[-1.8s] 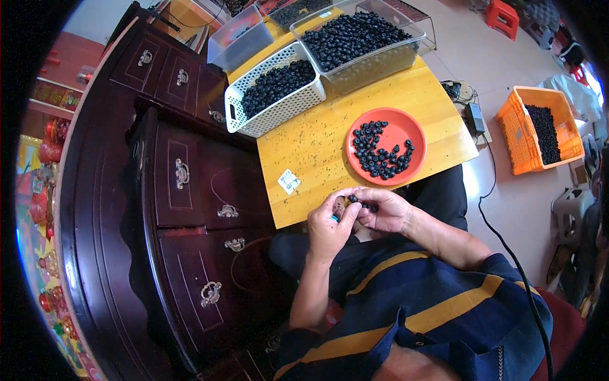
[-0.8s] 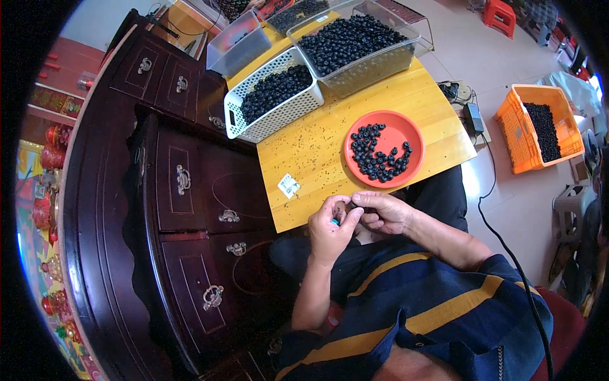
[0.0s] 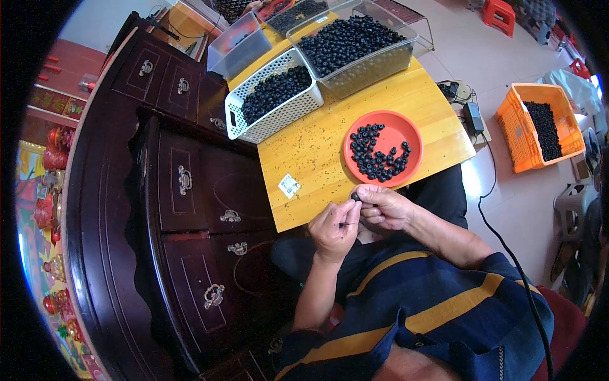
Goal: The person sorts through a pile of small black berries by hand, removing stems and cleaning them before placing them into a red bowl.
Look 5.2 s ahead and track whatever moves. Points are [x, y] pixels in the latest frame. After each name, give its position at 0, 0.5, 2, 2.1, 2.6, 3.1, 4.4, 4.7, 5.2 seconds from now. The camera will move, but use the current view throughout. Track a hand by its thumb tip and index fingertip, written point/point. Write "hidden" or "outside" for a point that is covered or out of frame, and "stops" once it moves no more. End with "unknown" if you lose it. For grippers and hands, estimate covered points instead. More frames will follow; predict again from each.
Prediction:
small knife with turquoise handle: [341, 224] [343, 216] [349, 212] [349, 212] [352, 207] [347, 209] [353, 199] [353, 199] [339, 192]
left hand: [355, 203]/[350, 203] [370, 211]/[348, 205] [369, 208]/[347, 206] [369, 207]/[348, 206] [368, 206]/[349, 206] [368, 206]/[347, 204] [369, 196]/[351, 198] [371, 199]/[351, 197] [348, 195]/[338, 189]

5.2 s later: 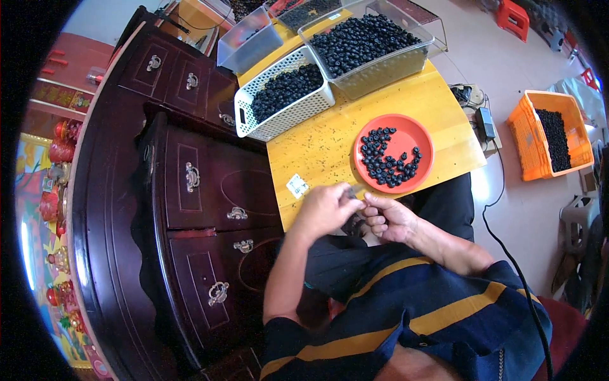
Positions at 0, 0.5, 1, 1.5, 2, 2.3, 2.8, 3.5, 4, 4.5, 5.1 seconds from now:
small knife with turquoise handle: [346, 196] [335, 168] [323, 192] [328, 202] [333, 208] [332, 213] [327, 216] [335, 220] [346, 212] [348, 211] [343, 206]
small black berry: hidden [381, 200] [381, 204] hidden hidden hidden hidden [348, 211] hidden hidden hidden
left hand: [355, 200]/[345, 193] [337, 171]/[335, 175] [330, 199]/[319, 196] [336, 203]/[323, 180] [341, 214]/[330, 193] [340, 218]/[338, 207] [331, 220]/[335, 217] [349, 216]/[340, 209] [356, 211]/[347, 204] [358, 210]/[349, 203] [357, 206]/[343, 199]
right hand: [367, 195]/[364, 205] [378, 187]/[367, 187] [374, 194]/[366, 193] [344, 200]/[344, 199] [330, 192]/[335, 194] [326, 199]/[329, 195] [333, 177]/[333, 176] [344, 193]/[334, 198] [347, 192]/[336, 194] stops

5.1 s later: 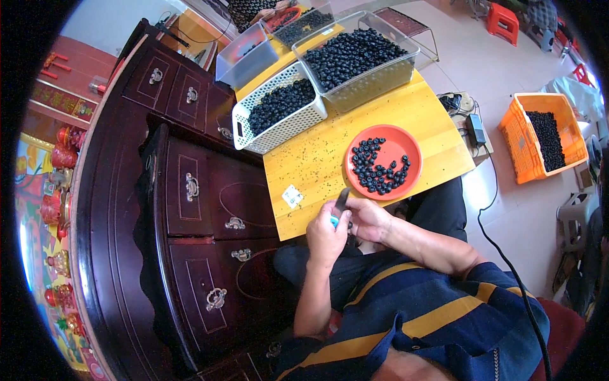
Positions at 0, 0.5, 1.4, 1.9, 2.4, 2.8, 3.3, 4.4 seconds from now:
small knife with turquoise handle: [337, 213] [331, 214] [333, 220] [336, 228] [329, 224] [338, 220] [344, 220] [329, 220]
left hand: [350, 212]/[337, 206] [346, 210]/[336, 215] [351, 212]/[342, 210] [348, 211]/[344, 202] [343, 212]/[335, 211] [360, 219]/[341, 218] [364, 220]/[344, 221] [347, 209]/[339, 201]
right hand: [342, 198]/[332, 202] [347, 203]/[337, 210] [352, 199]/[346, 210] [352, 199]/[351, 208] [356, 198]/[354, 210] [357, 203]/[354, 211] [358, 208]/[358, 215] [356, 194]/[356, 204]

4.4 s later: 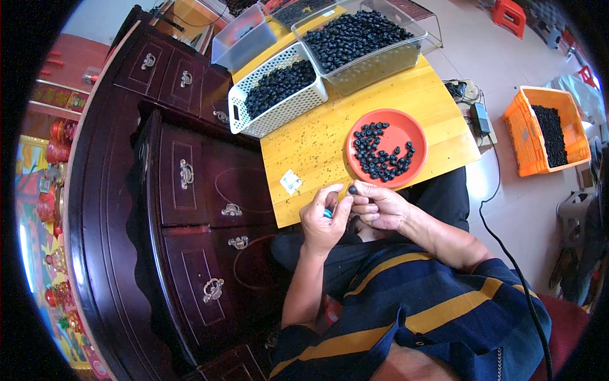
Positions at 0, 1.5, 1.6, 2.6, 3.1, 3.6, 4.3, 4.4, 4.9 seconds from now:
small knife with turquoise handle: [329, 209] [325, 162] [345, 177] [342, 199] [342, 206] [341, 197] [347, 197] stops
small black berry: hidden [370, 194] [372, 193] [355, 181] [358, 184] [360, 190] stops
left hand: [348, 197]/[340, 189] [340, 169]/[330, 154] [357, 184]/[350, 166] [359, 185]/[355, 177] [361, 188]/[356, 182] [367, 196]/[349, 192] [369, 198]/[348, 198] stops
right hand: [357, 181]/[357, 192] [368, 165]/[354, 172] [369, 163]/[355, 170] [361, 174]/[351, 182] [362, 175]/[359, 185] [364, 179]/[361, 191] [362, 180]/[362, 196] [361, 181]/[362, 198] [361, 188]/[357, 200]

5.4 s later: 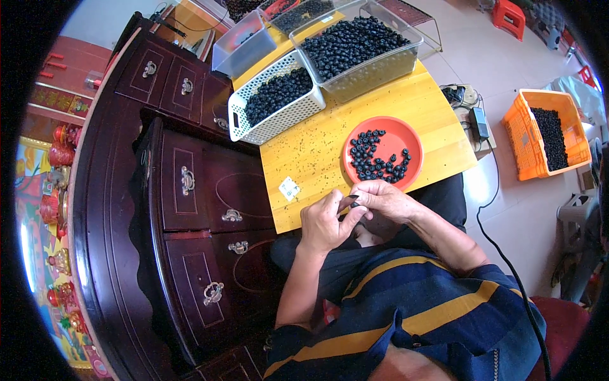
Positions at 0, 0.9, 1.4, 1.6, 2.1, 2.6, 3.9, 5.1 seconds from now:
small knife with turquoise handle: [344, 204] [346, 205] [350, 202] [338, 208] [336, 208] [263, 126] [357, 174] [355, 176]
left hand: [365, 207]/[344, 204] [363, 208]/[344, 205] [367, 205]/[349, 202] [363, 202]/[348, 197] [356, 198]/[349, 191] [284, 130]/[273, 133] [371, 177]/[338, 155] [374, 179]/[344, 166]
right hand: [354, 195]/[355, 208] [354, 194]/[355, 207] [358, 189]/[356, 204] [363, 182]/[359, 198] [360, 185]/[358, 197] [388, 168]/[388, 150] [384, 170]/[389, 162] [381, 186]/[388, 174]

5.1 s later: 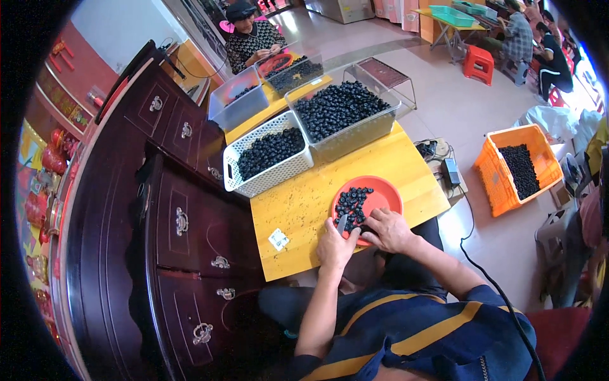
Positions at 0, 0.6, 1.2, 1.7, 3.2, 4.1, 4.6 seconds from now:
small knife with turquoise handle: [341, 228] [341, 231] [340, 235] [340, 234] [335, 230] [343, 252] [339, 264]
handful of black berries: hidden [365, 232] [372, 224] [378, 217] [372, 225] [370, 256] [372, 258]
left hand: [358, 229]/[331, 218] [358, 234]/[329, 219] [357, 235]/[328, 221] [355, 236]/[336, 222] [348, 220]/[344, 218] [360, 250]/[364, 244] [351, 257]/[350, 252]
right hand: [365, 235]/[371, 224] [362, 228]/[369, 222] [362, 203]/[366, 208] [374, 196]/[372, 203] [373, 211]/[362, 211] [361, 239]/[345, 238] [363, 240]/[352, 244]

